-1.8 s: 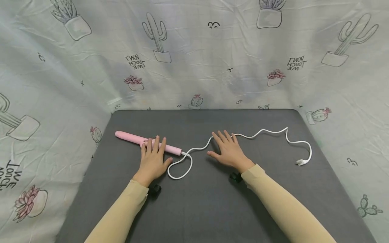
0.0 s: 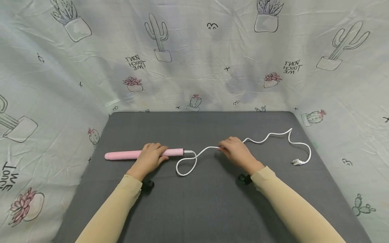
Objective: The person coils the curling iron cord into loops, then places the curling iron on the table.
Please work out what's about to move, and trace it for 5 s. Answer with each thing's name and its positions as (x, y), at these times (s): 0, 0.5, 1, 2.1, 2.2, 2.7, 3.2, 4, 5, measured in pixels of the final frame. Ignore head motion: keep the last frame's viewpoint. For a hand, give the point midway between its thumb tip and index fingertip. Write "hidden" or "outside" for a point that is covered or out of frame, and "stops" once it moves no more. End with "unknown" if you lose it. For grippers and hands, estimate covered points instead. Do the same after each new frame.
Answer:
pink curling iron with white cord: (145, 155) (156, 158) (167, 158) (153, 139) (153, 140) (150, 149) (164, 160) (181, 164) (155, 151)
left hand: (165, 154) (177, 160) (182, 158) (168, 124) (168, 126) (173, 142) (187, 163) (197, 168) (171, 137)
right hand: (217, 149) (218, 137) (219, 137) (226, 159) (225, 160) (219, 156) (216, 140) (220, 140) (217, 175)

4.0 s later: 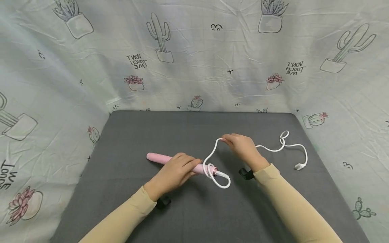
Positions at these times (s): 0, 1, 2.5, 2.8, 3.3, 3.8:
pink curling iron with white cord: (182, 164) (155, 151) (168, 166) (170, 167) (173, 169) (174, 168)
left hand: (197, 168) (172, 137) (189, 173) (190, 174) stops
right hand: (221, 141) (217, 176) (209, 135) (211, 134) (214, 138) (211, 149)

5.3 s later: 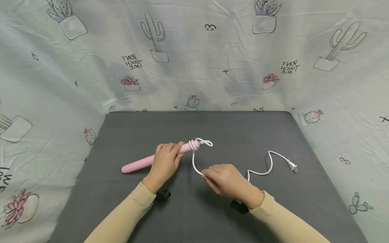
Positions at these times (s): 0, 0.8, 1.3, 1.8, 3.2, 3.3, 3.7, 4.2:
pink curling iron with white cord: (162, 157) (166, 169) (165, 171) (166, 169) (165, 163) (166, 163) (164, 159) (163, 156)
left hand: (182, 150) (189, 169) (188, 172) (187, 171) (184, 156) (185, 157) (182, 153) (178, 150)
right hand: (202, 177) (203, 157) (203, 152) (206, 158) (199, 163) (201, 163) (202, 158) (214, 159)

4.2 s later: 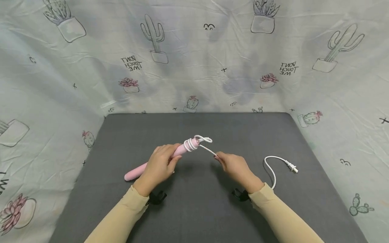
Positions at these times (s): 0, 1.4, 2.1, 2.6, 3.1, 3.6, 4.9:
pink curling iron with white cord: (163, 159) (171, 173) (167, 166) (171, 167) (168, 164) (165, 157) (163, 155)
left hand: (179, 152) (191, 171) (189, 170) (190, 169) (184, 158) (181, 149) (177, 146)
right hand: (214, 160) (199, 148) (209, 150) (214, 148) (201, 161) (200, 171) (214, 169)

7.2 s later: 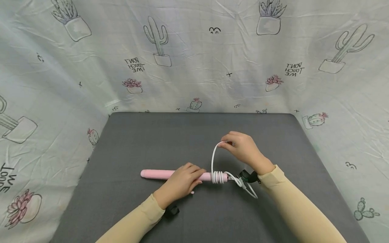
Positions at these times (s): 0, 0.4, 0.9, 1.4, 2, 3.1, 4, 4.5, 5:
pink curling iron with white cord: (184, 175) (188, 172) (182, 162) (177, 161) (164, 163) (168, 171) (173, 184) (180, 181) (176, 170)
left hand: (202, 178) (202, 174) (194, 161) (189, 157) (180, 154) (186, 163) (193, 185) (195, 184) (190, 171)
right hand: (218, 147) (218, 153) (221, 148) (212, 162) (199, 184) (190, 179) (205, 163) (208, 165) unknown

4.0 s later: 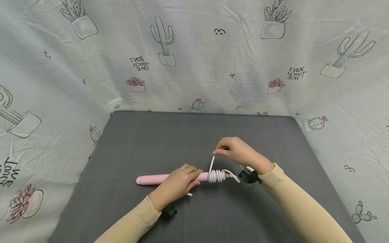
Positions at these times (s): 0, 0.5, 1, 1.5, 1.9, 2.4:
pink curling iron with white cord: (181, 178) (188, 175) (185, 163) (179, 158) (176, 160) (178, 166)
left hand: (200, 179) (203, 177) (199, 164) (192, 152) (191, 153) (195, 161)

